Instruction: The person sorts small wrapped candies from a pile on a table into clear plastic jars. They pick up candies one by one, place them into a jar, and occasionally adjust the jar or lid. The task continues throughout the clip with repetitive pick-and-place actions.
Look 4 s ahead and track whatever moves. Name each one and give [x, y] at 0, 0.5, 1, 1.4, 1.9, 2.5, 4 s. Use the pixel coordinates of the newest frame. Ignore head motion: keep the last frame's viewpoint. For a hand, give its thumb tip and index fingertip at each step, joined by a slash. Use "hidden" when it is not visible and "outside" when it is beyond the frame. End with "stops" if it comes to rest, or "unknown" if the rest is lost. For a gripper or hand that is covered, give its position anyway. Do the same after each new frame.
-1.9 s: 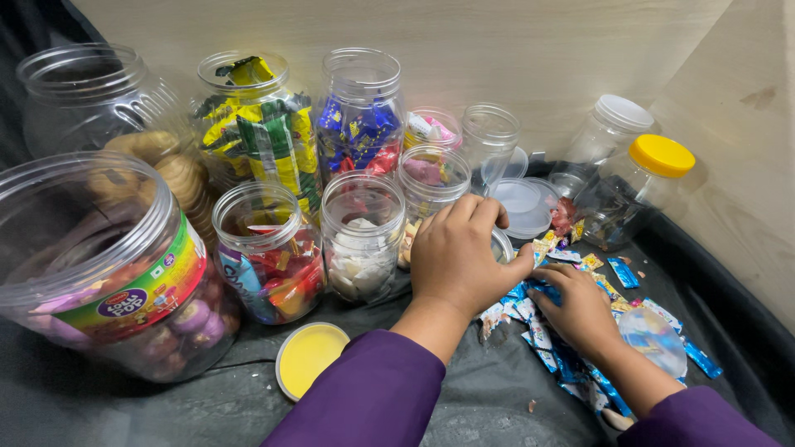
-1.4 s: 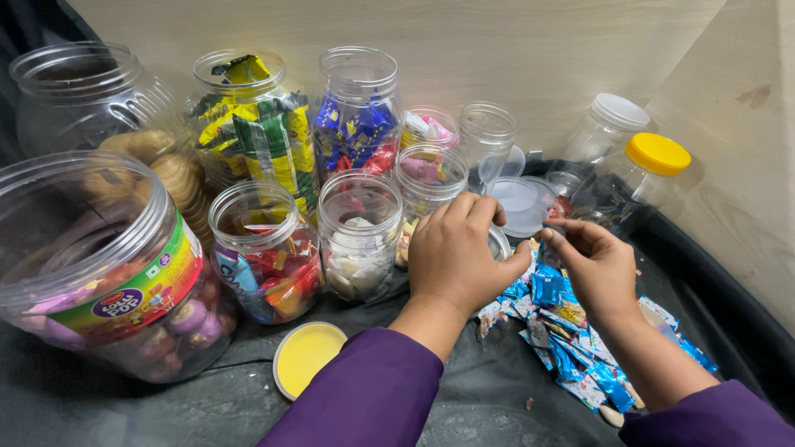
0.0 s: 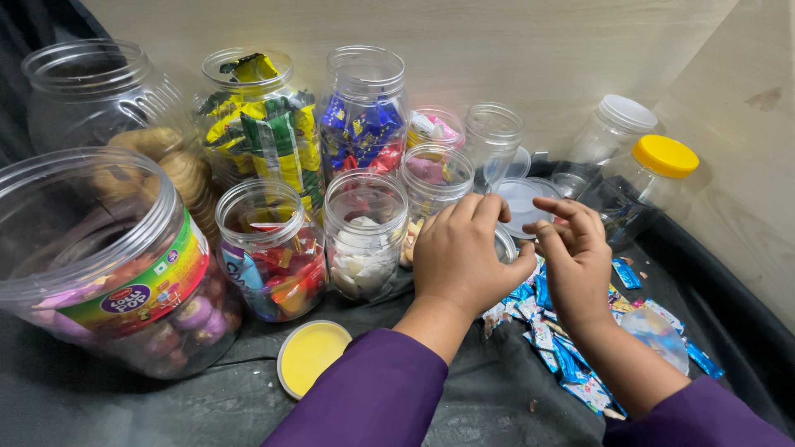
small clear plastic jar: [487, 253] [487, 253] [493, 254] [493, 254] [501, 254] [499, 258] [477, 272]
blue wrapped candy: hidden [543, 276] [579, 247] [605, 250] [525, 221] hidden hidden
left hand: [529, 244]/[501, 220] [527, 244]/[500, 225] [532, 242]/[505, 225] [534, 244]/[506, 222] [534, 248]/[502, 180] [537, 243]/[514, 217] [550, 294]/[552, 266]
right hand: [539, 231]/[539, 206] [530, 287]/[540, 247] [575, 247]/[572, 241] [593, 247]/[585, 235] [530, 218]/[527, 199] [547, 265]/[553, 225] [600, 255]/[600, 241]

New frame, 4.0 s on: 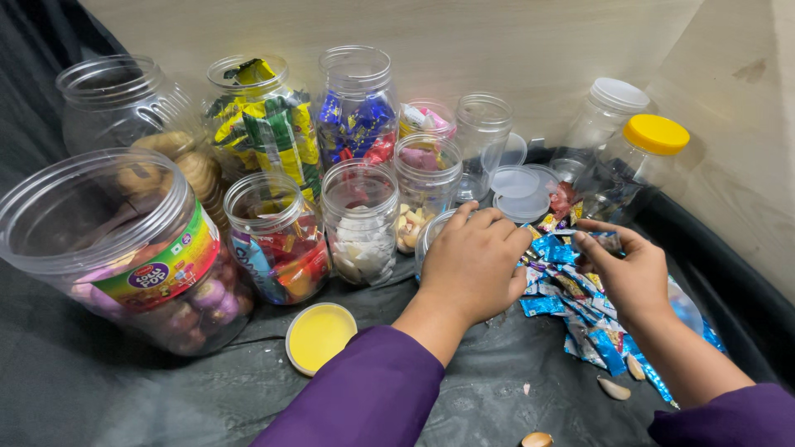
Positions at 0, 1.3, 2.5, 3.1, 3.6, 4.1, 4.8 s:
blue wrapped candy: hidden hidden hidden [543, 264] [554, 262] [554, 237] hidden
clear round plastic lid: [673, 310] [673, 310] [668, 308] [630, 294] stops
left hand: [520, 269]/[521, 242] [515, 265]/[523, 197] [513, 253]/[520, 214] [512, 255]/[518, 217] [509, 252]/[516, 218] [510, 248]/[518, 213] [519, 253]/[512, 184]
right hand: [580, 235]/[582, 223] [505, 244]/[504, 222] [559, 308]/[571, 267] [545, 283]/[538, 266] [557, 259]/[557, 252] [555, 240]/[552, 217] [508, 223]/[509, 206]

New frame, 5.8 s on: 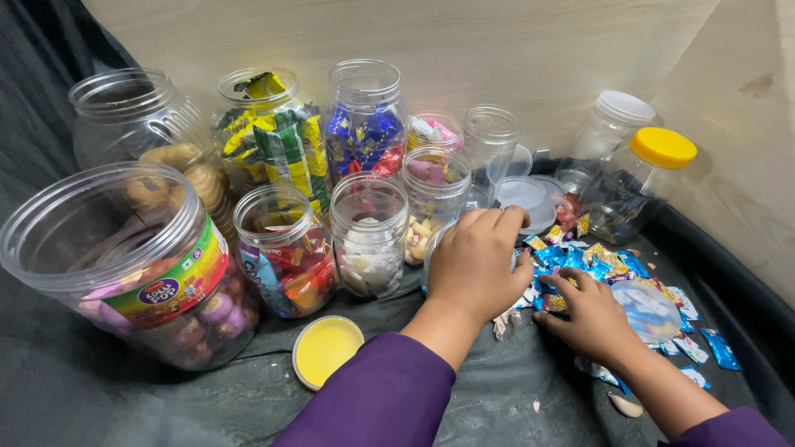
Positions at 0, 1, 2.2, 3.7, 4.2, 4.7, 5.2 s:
blue wrapped candy: hidden hidden hidden [562, 272] [574, 252] [587, 222] [583, 208]
left hand: [525, 253]/[522, 225] [524, 257]/[519, 236] [527, 270]/[528, 190] [523, 256]/[526, 207] [524, 258]/[527, 208] [524, 256]/[527, 202] [537, 254]/[528, 184]
right hand: [540, 315]/[542, 270] [574, 276]/[581, 247] [515, 241]/[508, 214] [553, 284]/[581, 278] [568, 259]/[571, 250] [590, 236]/[582, 226] [572, 218]/[575, 213]

